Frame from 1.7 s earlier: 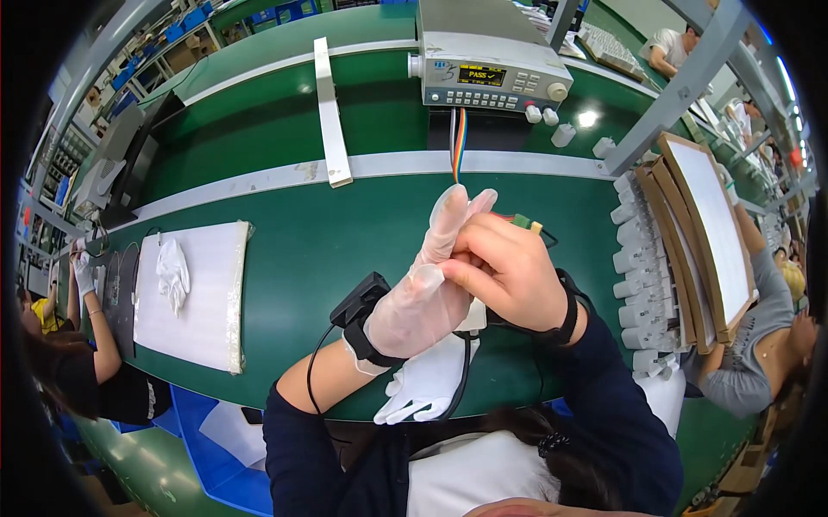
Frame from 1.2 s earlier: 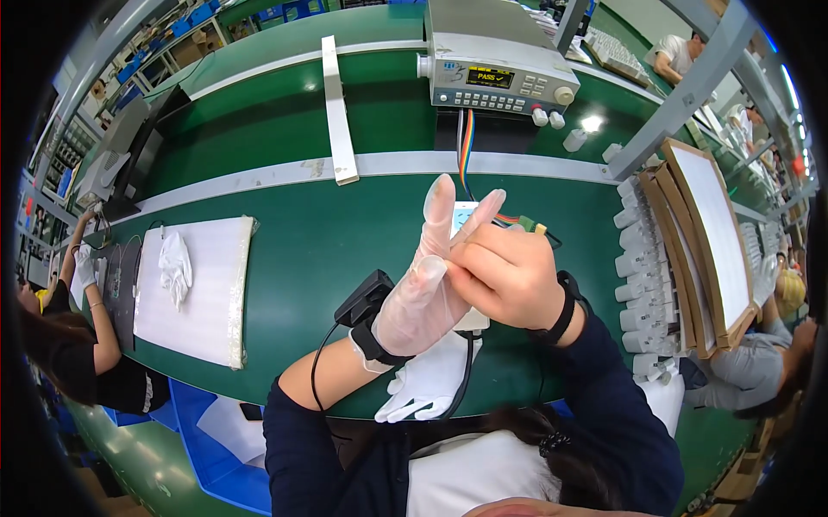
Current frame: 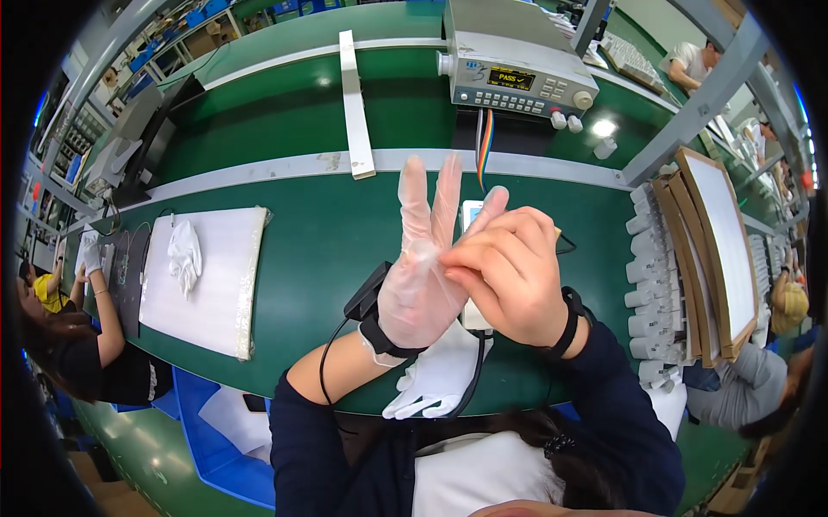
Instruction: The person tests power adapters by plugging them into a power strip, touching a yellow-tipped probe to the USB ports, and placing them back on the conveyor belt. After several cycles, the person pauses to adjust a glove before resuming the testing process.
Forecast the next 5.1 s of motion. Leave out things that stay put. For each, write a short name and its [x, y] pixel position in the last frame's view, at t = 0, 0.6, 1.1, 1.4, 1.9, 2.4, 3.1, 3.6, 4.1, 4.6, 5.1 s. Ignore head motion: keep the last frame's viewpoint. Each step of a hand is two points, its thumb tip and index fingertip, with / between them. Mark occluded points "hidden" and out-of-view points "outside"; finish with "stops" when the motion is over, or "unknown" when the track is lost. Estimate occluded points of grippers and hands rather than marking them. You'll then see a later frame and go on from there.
left hand: [419, 245]/[419, 152] [522, 368]/[565, 333] [450, 332]/[443, 332] [442, 320]/[443, 330] [405, 282]/[398, 278] [534, 349]/[540, 324] [437, 311]/[430, 251] [495, 283]/[526, 230] [503, 287]/[538, 244] [504, 282]/[519, 228] [512, 308]/[511, 223]
right hand: [461, 270]/[456, 255] [575, 373]/[553, 302] [510, 409]/[505, 391] [480, 413]/[474, 379] [512, 417]/[500, 378] [527, 392]/[488, 299] [449, 360]/[438, 297] [454, 362]/[452, 292] [458, 369]/[451, 293] [489, 331]/[495, 289] [482, 356]/[477, 321]

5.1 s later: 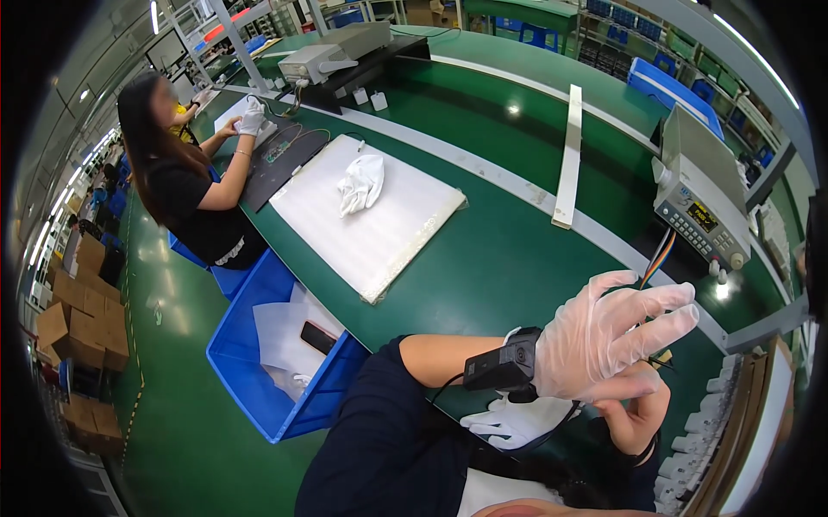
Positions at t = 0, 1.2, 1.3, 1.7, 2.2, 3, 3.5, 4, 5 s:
left hand: [645, 382]/[691, 320] [635, 360]/[675, 328] [634, 364]/[674, 331] [622, 365]/[666, 325] [626, 377]/[675, 344] [613, 382]/[620, 364] [603, 390]/[615, 371] [593, 381]/[597, 372] [593, 407]/[608, 410]
right hand: [595, 410]/[608, 381] [595, 395]/[617, 372] [595, 395]/[617, 371] [616, 376]/[627, 360] [607, 388]/[621, 375] [625, 375]/[639, 349] [609, 393]/[629, 363] [603, 386]/[625, 345] [624, 369]/[635, 348]

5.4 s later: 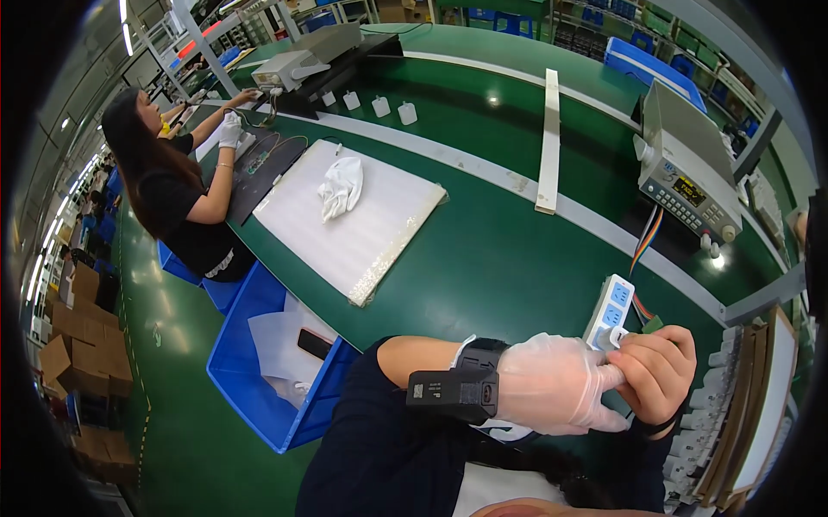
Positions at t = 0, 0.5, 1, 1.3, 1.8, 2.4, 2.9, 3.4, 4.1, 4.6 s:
left hand: [591, 417]/[605, 403] [587, 412]/[604, 406] [581, 440]/[613, 434] [579, 441]/[619, 435] [591, 434]/[634, 423] [567, 470]/[668, 431] [570, 458]/[657, 425] [592, 430]/[658, 428] [573, 464]/[643, 473] [570, 470]/[631, 480]
right hand: [606, 368]/[618, 350] [602, 386]/[612, 355] [613, 363]/[621, 342] [609, 358]/[612, 341] [601, 359]/[606, 339] [616, 362]/[621, 345] [602, 357]/[600, 342] [603, 368]/[609, 343] [611, 374]/[618, 339] [593, 391]/[594, 364]

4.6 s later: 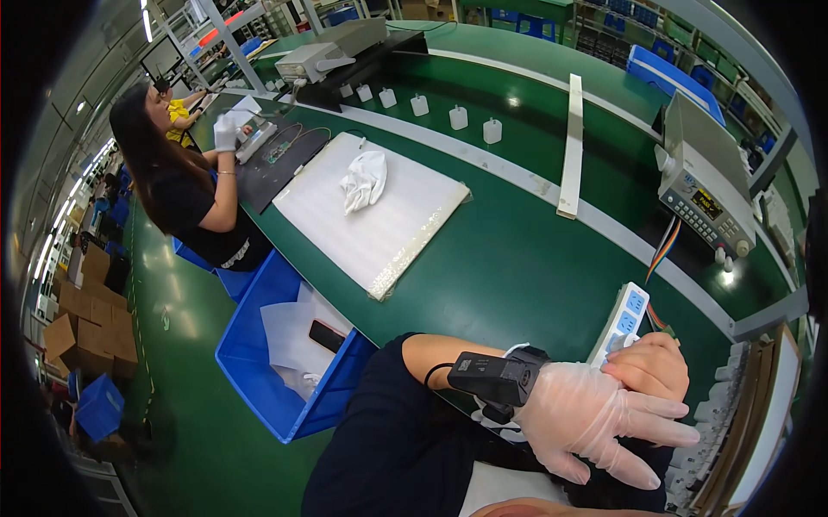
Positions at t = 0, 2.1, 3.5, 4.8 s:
white USB power adapter: [492, 131] [492, 131] [526, 143] [650, 298]
yellow-tipped probe with black cable: hidden hidden [610, 354] [644, 358]
left hand: [581, 472]/[639, 484] [591, 367]/[616, 368] [529, 159]/[536, 149] [599, 362]/[623, 343]
right hand: [608, 394]/[611, 368] [603, 400]/[601, 373] [609, 361]/[615, 332] [633, 358]/[637, 342]

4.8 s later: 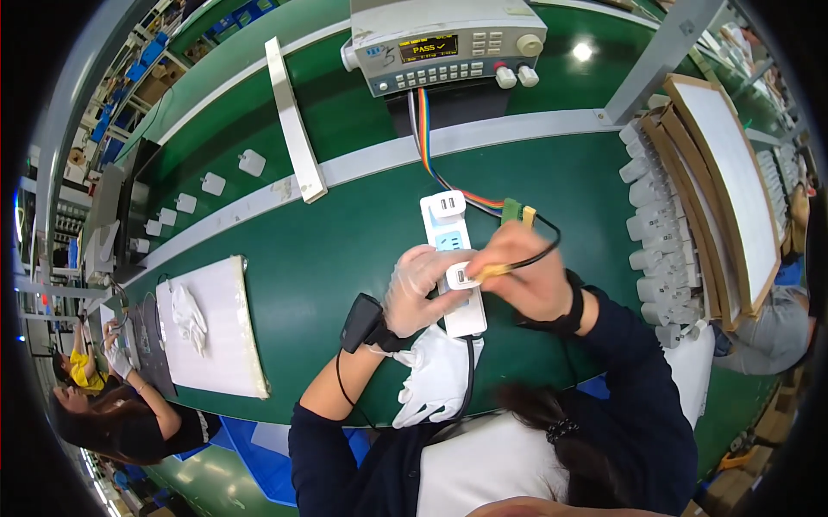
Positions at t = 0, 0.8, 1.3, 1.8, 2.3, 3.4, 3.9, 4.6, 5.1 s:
white USB power adapter: [461, 275] [352, 125] [526, 103] stops
white USB power adapter: [448, 207] [448, 207] [448, 207] [448, 207] [448, 207] [358, 121] [378, 118] stops
white USB power adapter: [252, 163] [252, 163] [257, 166] [449, 261] [457, 274] stops
white USB power adapter: [213, 184] [213, 184] [213, 184] [213, 184] [213, 184] [213, 184] [262, 185] [448, 206] [447, 205]
yellow-tipped probe with black cable: [492, 271] [459, 199] [447, 198] [442, 189] [447, 190] [468, 276] [471, 278] [465, 271] [469, 267]
left hand: [461, 293]/[469, 258] [362, 133]/[349, 109] [262, 165]/[258, 163] [457, 282]/[455, 248] [427, 233]/[418, 195] [354, 133]/[346, 112] [256, 167]/[254, 159] [458, 219]/[458, 180] [446, 236]/[441, 194]
right hand: [476, 285]/[469, 262] [457, 220]/[441, 197] [454, 219]/[433, 196] [454, 202]/[434, 192] [450, 206]/[435, 195] [465, 283]/[457, 275] [466, 298]/[456, 282] [462, 294]/[454, 277] [463, 288]/[455, 273]

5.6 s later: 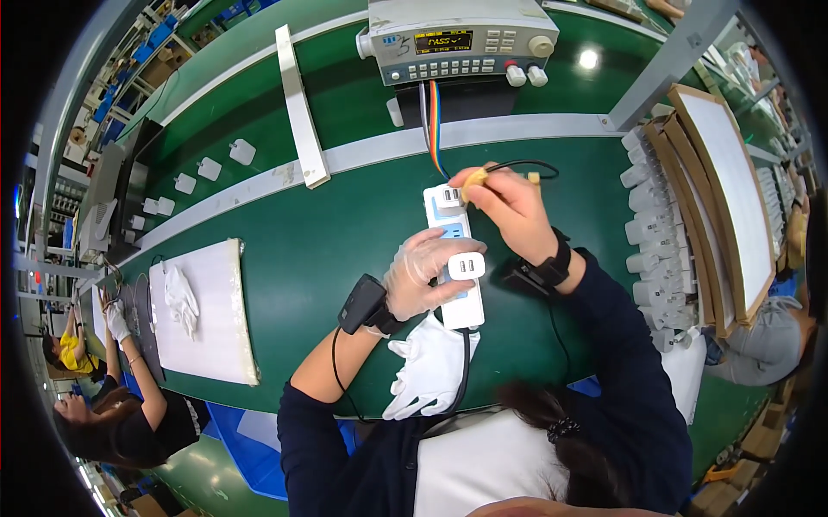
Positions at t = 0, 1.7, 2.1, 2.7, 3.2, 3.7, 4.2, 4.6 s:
white USB power adapter: [466, 266] [408, 110] [408, 110] [408, 110] hidden hidden hidden hidden
white USB power adapter: [449, 199] [449, 199] [449, 199] [449, 199] [447, 196] [365, 120] [387, 107] [387, 107]
white USB power adapter: [242, 151] [463, 253] [458, 261] stops
white USB power adapter: [208, 168] [208, 168] [208, 168] [208, 168] [208, 168] [208, 168] [241, 156] [485, 168]
yellow-tipped probe with black cable: [475, 180] [446, 180] [447, 186] [451, 181] [473, 250] [465, 267] [456, 276] [459, 265]
left hand: [466, 287]/[478, 250] [455, 272]/[462, 232] [459, 278]/[466, 245] [432, 217]/[420, 176] [452, 213]/[450, 179] [359, 119]/[354, 97] [237, 165]/[234, 152] [441, 189]/[436, 148]
right hand: [470, 198]/[465, 195] [446, 194]/[438, 192] [446, 199]/[443, 201] [450, 196]/[446, 195] [468, 268]/[462, 260] [459, 278]/[455, 271] [451, 289]/[450, 279] [455, 281]/[452, 271]

